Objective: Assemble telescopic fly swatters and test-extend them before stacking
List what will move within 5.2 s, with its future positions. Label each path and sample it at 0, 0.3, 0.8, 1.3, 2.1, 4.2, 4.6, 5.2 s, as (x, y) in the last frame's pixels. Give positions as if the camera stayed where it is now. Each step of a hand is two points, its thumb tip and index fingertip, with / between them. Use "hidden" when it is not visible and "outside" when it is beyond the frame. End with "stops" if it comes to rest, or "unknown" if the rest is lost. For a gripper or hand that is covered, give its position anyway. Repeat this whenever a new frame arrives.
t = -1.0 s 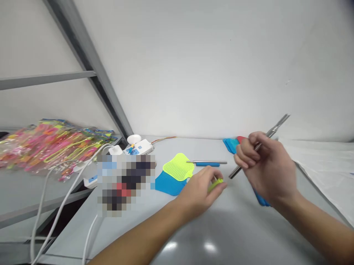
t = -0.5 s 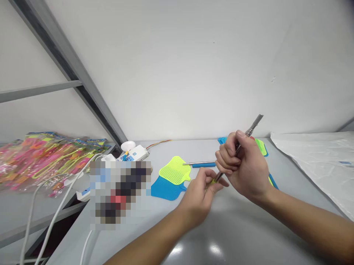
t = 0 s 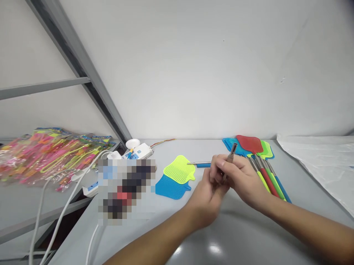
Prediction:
lime green swatter head: (180, 169) (180, 169) (180, 169) (180, 169) (180, 169) (246, 170) (245, 169) (245, 166)
telescopic metal rod: (231, 157) (226, 176) hidden hidden (205, 163) (224, 187) (228, 183) (227, 181)
lime green handle grip: (222, 185) (223, 187) (226, 190) (219, 188) (205, 185) hidden hidden hidden
left hand: (227, 182)/(227, 174) (229, 188)/(233, 192) (230, 192)/(235, 202) (231, 193)/(237, 205) (212, 179)/(214, 189) (221, 192)/(226, 201) (223, 189)/(227, 194) (224, 186)/(225, 195)
right hand: (214, 160)/(216, 177) (226, 146)/(220, 157) (231, 154)/(233, 179) (229, 160)/(233, 183) (192, 153)/(186, 150) (249, 161)/(247, 161) unknown

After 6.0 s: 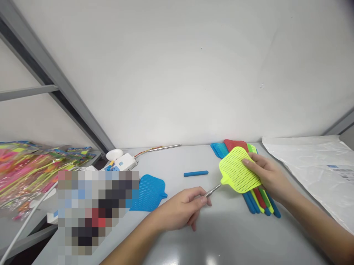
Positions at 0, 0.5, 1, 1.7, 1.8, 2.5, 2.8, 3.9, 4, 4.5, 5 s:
lime green swatter head: (240, 170) (233, 176) (241, 171) (302, 132) (300, 132) (336, 103) (338, 100) (320, 131) (318, 133) (282, 145) (248, 154)
telescopic metal rod: (212, 191) (209, 194) (214, 193) (238, 169) (239, 170) (260, 156) (272, 153) (259, 164) (259, 166) (237, 173) (219, 180)
left hand: (208, 197)/(211, 208) (208, 200)/(211, 210) (206, 198)/(207, 211) (206, 196)/(199, 212) (205, 196)/(198, 211) (209, 198)/(202, 214) (210, 200)/(203, 216) (199, 191)/(197, 207) (200, 192)/(199, 208) (202, 190)/(202, 207) (201, 189)/(201, 209)
right hand: (244, 160)/(236, 158) (237, 167)/(233, 169) (247, 160)/(239, 156) (255, 150)/(248, 158) (263, 144)/(254, 151) (242, 162)/(233, 167) (236, 174)/(228, 179) (275, 147)/(261, 153) (270, 150)/(257, 156) (266, 151)/(247, 155) (264, 146)/(248, 145)

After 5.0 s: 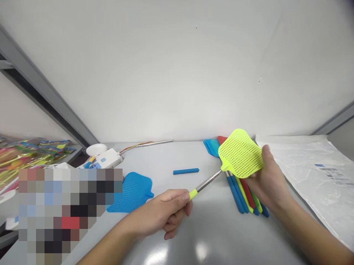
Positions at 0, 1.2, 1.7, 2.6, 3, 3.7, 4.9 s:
lime green swatter head: (241, 154) (255, 119) (230, 137) (223, 144) (220, 146) stops
telescopic metal rod: (209, 181) (246, 154) (235, 159) (232, 162) hidden hidden hidden
telescopic metal rod: (157, 143) (157, 143) (157, 143) (157, 143) (157, 143) (151, 148) (231, 167)
lime green handle grip: (192, 194) (240, 185) (242, 187) (243, 194) (242, 199) hidden hidden
blue handle grip: (186, 172) (186, 172) (186, 172) (186, 172) (186, 172) (186, 172) (197, 196)
left hand: (189, 192)/(187, 214) (210, 204)/(211, 215) (186, 179)/(187, 188) (187, 185)/(189, 193) (162, 172)/(161, 165) (176, 185)/(172, 172) (203, 204)/(202, 201)
right hand: (259, 146)/(241, 144) (237, 164)/(250, 177) (238, 166)/(245, 176) (233, 168)/(241, 173) (181, 163)/(182, 159) (155, 147)/(159, 148) (219, 181)/(221, 177)

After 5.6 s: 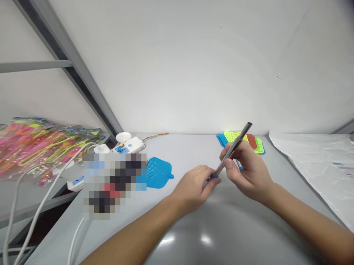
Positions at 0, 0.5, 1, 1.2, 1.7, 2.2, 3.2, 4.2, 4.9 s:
telescopic metal rod: (233, 149) (233, 160) (219, 170) (225, 167) (237, 162) (247, 158) (252, 164) (204, 186) (223, 164)
blue handle grip: (213, 177) (214, 180) (215, 178) (214, 176) (218, 177) (213, 163) (227, 179) (191, 172) (206, 175)
left hand: (218, 181)/(217, 183) (219, 183)/(216, 185) (215, 185)/(210, 189) (214, 184)/(209, 189) (217, 184)/(212, 186) (204, 167)/(206, 162) (216, 191)/(207, 195) (180, 151)/(184, 164) (210, 177)/(211, 170)
right hand: (223, 162)/(225, 160) (229, 157)/(222, 155) (249, 120)/(250, 153) (235, 123)/(239, 154) (242, 139)/(239, 162) (265, 150)/(246, 153) (265, 150)/(253, 161) (209, 193)/(205, 202) (235, 153)/(219, 151)

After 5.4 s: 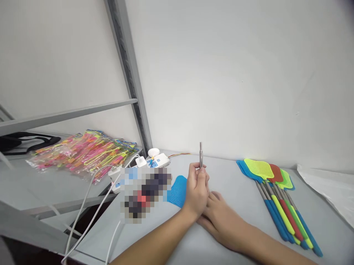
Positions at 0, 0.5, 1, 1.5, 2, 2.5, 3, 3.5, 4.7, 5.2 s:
blue swatter head: (178, 191) (231, 218) (251, 197) (273, 174) (265, 173) (260, 177) (245, 188) (267, 172) (346, 162) outside
telescopic metal rod: (201, 156) (218, 169) (228, 177) (237, 187) (235, 186) (234, 190) (238, 189) (244, 189) (276, 186) (290, 182)
blue handle grip: (217, 204) (205, 211) hidden hidden hidden hidden (207, 227) (201, 225) (196, 218) (193, 216)
left hand: (204, 168)/(206, 170) (216, 177)/(218, 184) (223, 184)/(224, 192) (229, 192)/(227, 199) (229, 191)/(228, 198) (230, 192)/(232, 204) (236, 196)/(239, 209) (240, 195)/(235, 211) (242, 203)/(229, 216) (238, 202)/(226, 215)
right hand: (199, 219)/(191, 209) (231, 215)/(236, 195) unknown

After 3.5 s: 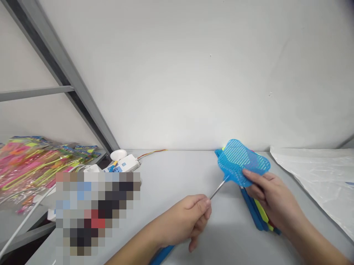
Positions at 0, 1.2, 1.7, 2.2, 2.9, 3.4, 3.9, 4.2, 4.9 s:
blue swatter head: (242, 163) (316, 148) (331, 133) (345, 128) outside hidden hidden hidden hidden
telescopic metal rod: (217, 190) (251, 182) (264, 176) (269, 175) (283, 165) (286, 179) (298, 170) (301, 178) (296, 175)
blue handle grip: (162, 255) (155, 247) (151, 246) (154, 245) (151, 236) (148, 233) (199, 189) (204, 194) (198, 184)
left hand: (213, 200)/(207, 220) (214, 211)/(201, 229) (210, 210)/(196, 230) (209, 211)/(198, 231) (206, 208)/(199, 228) (204, 209)/(194, 226) (190, 187)/(184, 203) (200, 189)/(191, 208) (190, 178)/(187, 195)
right hand: (245, 171)/(266, 195) (252, 172)/(247, 181) (245, 177)/(237, 193) (227, 190)/(220, 197) (249, 175)/(239, 181) (236, 189)/(224, 195) (275, 168)/(262, 174) (275, 174)/(258, 174) (336, 160)/(316, 168)

